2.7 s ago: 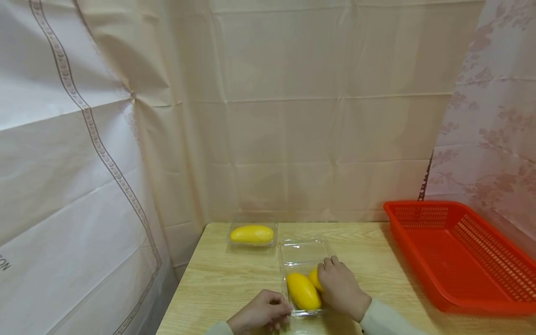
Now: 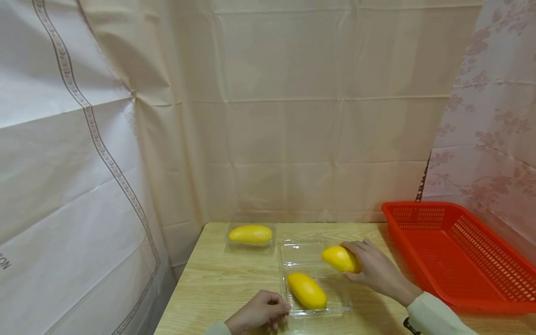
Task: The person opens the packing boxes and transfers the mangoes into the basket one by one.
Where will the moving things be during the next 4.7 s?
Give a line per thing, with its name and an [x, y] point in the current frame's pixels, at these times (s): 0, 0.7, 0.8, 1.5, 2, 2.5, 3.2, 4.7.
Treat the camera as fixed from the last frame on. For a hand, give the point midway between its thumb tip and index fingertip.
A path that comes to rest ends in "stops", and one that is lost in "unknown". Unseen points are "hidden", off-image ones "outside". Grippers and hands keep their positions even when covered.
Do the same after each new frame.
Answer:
yellow mango: [341, 260] [351, 258] [354, 258] [365, 253] [373, 249] [377, 248] [382, 247] [401, 246]
right hand: [343, 260] [353, 259] [355, 258] [365, 254] [372, 250] [376, 248] [382, 247] [401, 247]

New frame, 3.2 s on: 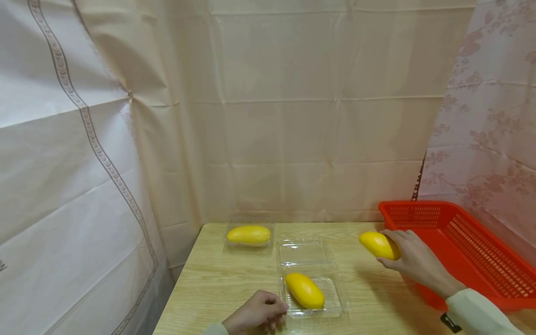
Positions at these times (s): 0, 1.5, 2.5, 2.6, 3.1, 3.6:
yellow mango: [379, 246] [398, 244] [423, 243] [426, 244] [435, 247] [446, 252]
right hand: [379, 246] [398, 245] [421, 247] [424, 248] [434, 249] [447, 256]

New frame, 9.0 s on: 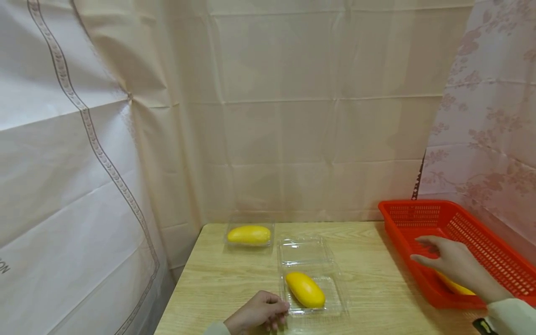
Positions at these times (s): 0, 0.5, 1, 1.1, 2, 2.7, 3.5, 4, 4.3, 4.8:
right hand: [413, 250] [405, 252] [397, 253] [396, 254] [379, 261] [365, 273] [355, 277] [353, 278] [349, 278] [344, 279]

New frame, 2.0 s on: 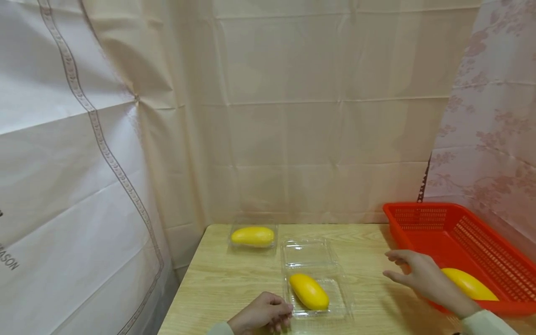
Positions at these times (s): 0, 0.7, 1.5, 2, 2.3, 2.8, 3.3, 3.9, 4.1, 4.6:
right hand: [384, 264] [370, 276] [360, 280] [357, 281] [353, 281] [349, 282] [342, 284] [337, 285] [334, 285] [325, 291]

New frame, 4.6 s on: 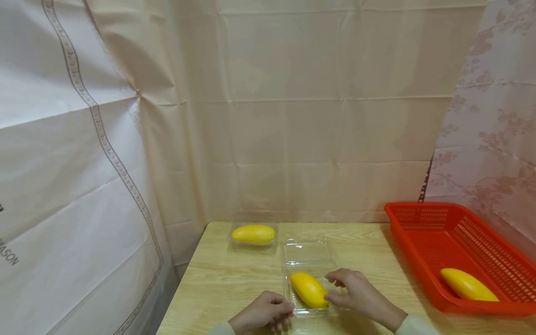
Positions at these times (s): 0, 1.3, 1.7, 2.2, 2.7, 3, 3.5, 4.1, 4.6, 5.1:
yellow mango: [309, 290] [307, 290] [306, 289] [307, 287] [306, 287] [307, 287] [309, 285] [312, 280] [316, 276] [320, 274]
right hand: [325, 289] [307, 298] [306, 299] [310, 290] [308, 293] [309, 291] [311, 288] [314, 283] [319, 280] [323, 277]

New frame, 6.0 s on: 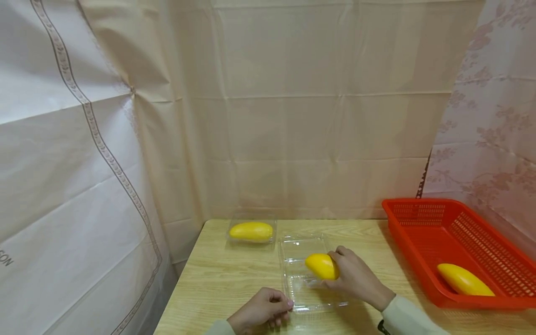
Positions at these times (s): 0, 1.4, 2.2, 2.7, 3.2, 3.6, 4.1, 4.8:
yellow mango: [323, 267] [333, 259] [345, 256] [351, 253] [356, 252] [361, 251] [368, 251] [373, 250]
right hand: [327, 270] [337, 263] [347, 261] [353, 258] [358, 257] [362, 256] [369, 255] [374, 254]

